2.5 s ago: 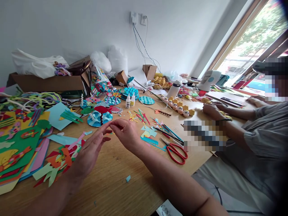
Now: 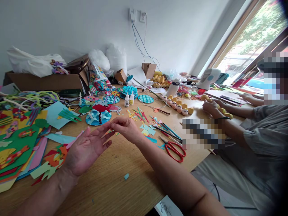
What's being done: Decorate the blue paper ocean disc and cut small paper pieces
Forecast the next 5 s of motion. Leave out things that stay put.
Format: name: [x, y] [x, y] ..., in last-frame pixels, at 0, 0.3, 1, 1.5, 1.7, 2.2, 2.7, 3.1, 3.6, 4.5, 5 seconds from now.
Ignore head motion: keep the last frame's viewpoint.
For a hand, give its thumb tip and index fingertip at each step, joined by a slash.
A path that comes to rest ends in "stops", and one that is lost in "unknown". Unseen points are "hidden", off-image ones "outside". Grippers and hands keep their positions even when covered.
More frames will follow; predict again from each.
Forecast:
left hand: [91, 125]/[109, 123] [91, 125]/[108, 122] [89, 126]/[107, 122] [95, 130]/[108, 130] [100, 131]/[111, 128] [102, 129]/[105, 122] [101, 132]/[110, 126] [102, 131]/[105, 122] [102, 134]/[112, 130] [90, 124]/[98, 118] [95, 130]/[104, 126]
right hand: [110, 125]/[109, 129] [107, 127]/[108, 128] [112, 123]/[113, 125] [102, 133]/[97, 135] [100, 135]/[96, 137] [103, 134]/[99, 139] [100, 136]/[98, 139] [104, 135]/[101, 141] [102, 136]/[99, 140] [120, 128]/[123, 132] [188, 167]/[177, 160]

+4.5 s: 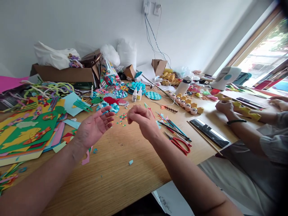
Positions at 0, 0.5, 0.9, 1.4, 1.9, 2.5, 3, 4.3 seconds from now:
red-handled scissors: [179, 143] [179, 143] [179, 143] [179, 143] [179, 143] [177, 142] [160, 123] [139, 136]
left hand: [103, 112]/[110, 107] [107, 117]/[114, 115] [101, 121]/[109, 118] [113, 133]/[112, 129] [122, 143]/[125, 141] [145, 129]/[148, 127] [145, 131]/[151, 130] [92, 130]/[92, 131]
right hand: [129, 117]/[132, 121] [191, 157]/[181, 151] [182, 202]/[185, 202] [165, 194]/[166, 198] [183, 168]/[176, 167] [182, 146]/[179, 143] [159, 126]/[160, 124] [138, 137]/[139, 139]

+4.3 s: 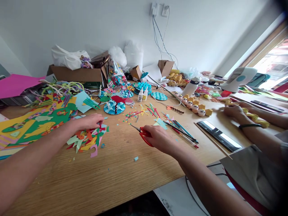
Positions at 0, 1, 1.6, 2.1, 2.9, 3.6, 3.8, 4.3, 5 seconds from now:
red-handled scissors: [144, 134] [142, 131] [135, 151] [134, 151] [135, 157] [140, 159] [143, 159] [159, 157] [145, 131]
red paper piece: [103, 127] [127, 133] [121, 124] [125, 126] [127, 132] [133, 136] [135, 136] [134, 138] [133, 133]
left hand: [100, 126]/[100, 127] [124, 129]/[127, 134] [122, 128]/[121, 126] [126, 128]/[128, 129] [128, 136]/[130, 138] [134, 139]/[134, 142] [137, 141]/[136, 145] [135, 141]/[135, 140] [134, 136]/[135, 136]
right hand: [143, 134]/[144, 137] [129, 133]/[135, 128] [128, 145]/[135, 149] [126, 144]/[133, 149] [130, 150]/[136, 157] [135, 151]/[140, 160] [138, 152]/[142, 162] [147, 151]/[150, 160] [133, 133]/[139, 128]

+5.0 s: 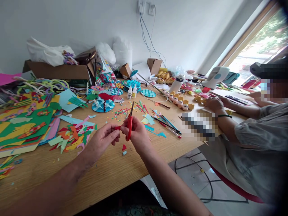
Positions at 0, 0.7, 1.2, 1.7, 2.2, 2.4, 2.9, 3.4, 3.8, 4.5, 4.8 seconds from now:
red-handled scissors: [130, 125] [124, 146] [123, 147] [123, 149] [123, 150] [124, 150] [124, 150] [123, 151] [124, 151] [123, 153] [122, 149]
red paper piece: [118, 128] [111, 126] [113, 127] [113, 128] [112, 129] [112, 129] [111, 130] [111, 129] [113, 131] [111, 132] [105, 132]
left hand: [120, 130]/[121, 131] [113, 128]/[113, 128] [116, 129]/[116, 131] [116, 130]/[116, 131] [114, 131]/[114, 132] [114, 130]/[114, 132] [111, 129]/[112, 132] [113, 131]/[114, 134] [115, 134]/[115, 136] [112, 133]/[111, 136] [108, 133]/[105, 135]
right hand: [118, 127]/[125, 123] [115, 143]/[124, 145] [114, 142]/[122, 147] [114, 143]/[120, 149] [113, 144]/[120, 151] [113, 145]/[121, 152] [112, 147]/[123, 153] [112, 147]/[120, 153] [113, 147]/[122, 153] [113, 149]/[122, 155] [110, 149]/[118, 154]

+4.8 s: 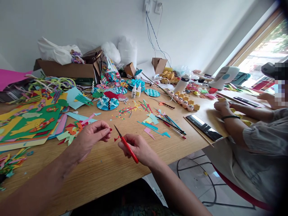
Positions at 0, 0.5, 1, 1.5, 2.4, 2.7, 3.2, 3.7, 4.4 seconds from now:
red-handled scissors: [127, 146] [119, 129] [123, 128] [125, 124] [125, 145] [125, 145] [125, 147] [124, 149] [129, 140]
red paper piece: [111, 129] [114, 131] [115, 129] [117, 128] [115, 125] [115, 126] [114, 128] [110, 131] [116, 119]
left hand: [113, 129]/[111, 132] [115, 135]/[114, 137] [118, 130]/[116, 133] [120, 132]/[119, 132] [117, 128]/[117, 130] [117, 129]/[116, 131] [115, 130]/[115, 132] [111, 132]/[111, 134] [116, 120]/[114, 122]
right hand: [115, 145]/[122, 151] [112, 135]/[117, 131] [113, 129]/[119, 126] [117, 126]/[122, 124] [116, 141]/[126, 144] [117, 141]/[127, 145] [117, 143]/[128, 147] [114, 146]/[127, 151] [128, 137]/[132, 140]

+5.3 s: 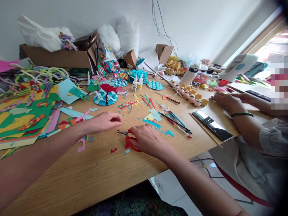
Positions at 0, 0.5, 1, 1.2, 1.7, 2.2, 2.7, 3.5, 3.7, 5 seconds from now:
red-handled scissors: [130, 140] [140, 137] [141, 138] [140, 136] [130, 130] [125, 128] [123, 129] [120, 149] [120, 149] [120, 153]
small triangular red paper offcut: [127, 146] [127, 146] [127, 145] [128, 143] [121, 135] [117, 132] [114, 131] [109, 125] [110, 125] [107, 130]
left hand: [121, 124]/[120, 126] [113, 138]/[112, 141] [125, 145]/[126, 146] [126, 144]/[126, 145] [125, 139]/[123, 135] [117, 134]/[117, 133] [117, 134]/[116, 136] [112, 127]/[110, 127] [113, 128]/[110, 127] [108, 130]/[107, 130]
right hand: [130, 137]/[133, 137] [139, 137]/[140, 139] [142, 137]/[144, 140] [138, 138]/[141, 139] [121, 136]/[125, 131] [117, 132]/[121, 131] [116, 133]/[120, 132] [112, 141]/[122, 146] [112, 140]/[123, 146] [111, 145]/[124, 152]

